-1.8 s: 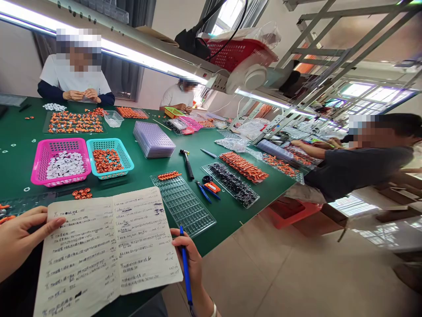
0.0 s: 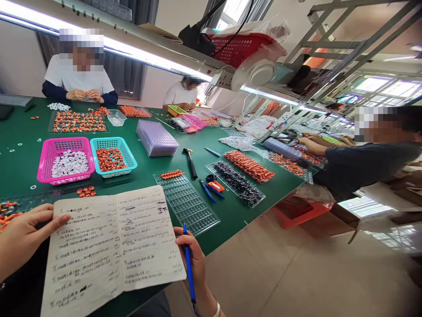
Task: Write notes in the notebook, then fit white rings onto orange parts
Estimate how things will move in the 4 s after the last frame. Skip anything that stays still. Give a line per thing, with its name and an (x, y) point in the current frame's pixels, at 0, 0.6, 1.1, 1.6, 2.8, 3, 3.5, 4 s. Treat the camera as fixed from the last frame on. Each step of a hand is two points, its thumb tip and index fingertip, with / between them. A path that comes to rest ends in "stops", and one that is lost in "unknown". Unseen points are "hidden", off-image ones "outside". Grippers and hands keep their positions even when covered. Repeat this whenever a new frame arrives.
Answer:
handwritten notebook: (117, 247) (117, 247) (121, 250) (120, 250) (121, 249) (123, 250) (125, 249) (123, 246)
left hand: (70, 220)/(70, 223) (71, 221)/(68, 226) (74, 219)/(67, 233) (73, 219)/(68, 233) (69, 216)/(67, 227) (68, 217)/(67, 228) (74, 223)/(79, 236) outside/(153, 266)
right hand: (172, 246)/(175, 244) (173, 246)/(175, 243) (180, 249)/(178, 247) (179, 250)/(177, 247) stops

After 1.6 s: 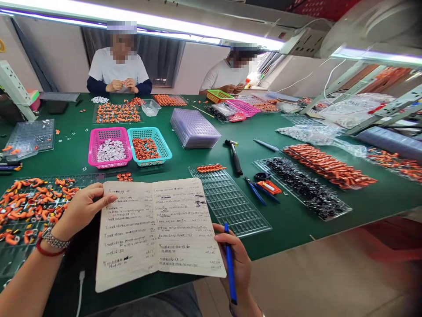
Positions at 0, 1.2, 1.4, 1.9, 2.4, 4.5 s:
left hand: (117, 196)/(112, 207) (114, 192)/(111, 202) (113, 193)/(112, 202) (119, 198)/(122, 211) outside/(188, 250) unknown

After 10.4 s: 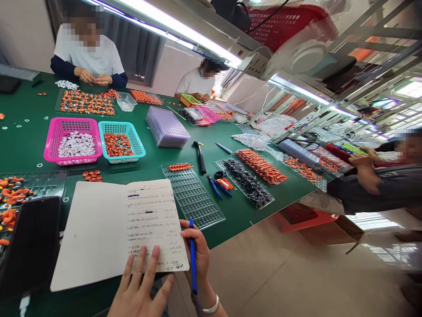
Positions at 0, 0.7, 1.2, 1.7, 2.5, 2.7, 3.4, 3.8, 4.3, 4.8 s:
left hand: outside/(176, 270) outside/(176, 271) outside/(179, 272) outside/(167, 278) outside/(164, 278) (158, 314)/(166, 276) outside/(168, 278) outside/(168, 279) (164, 316)/(167, 279) (163, 310)/(168, 280)

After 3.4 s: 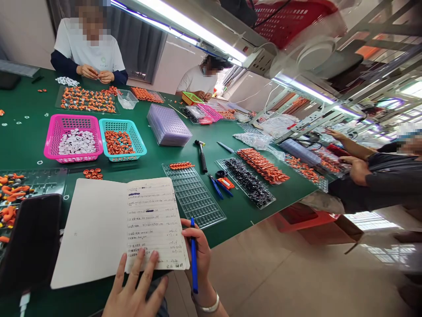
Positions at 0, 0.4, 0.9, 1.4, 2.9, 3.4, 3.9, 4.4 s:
left hand: (165, 316)/(168, 277) (163, 315)/(168, 278) (164, 315)/(168, 278) (163, 308)/(168, 278) (162, 307)/(168, 277) stops

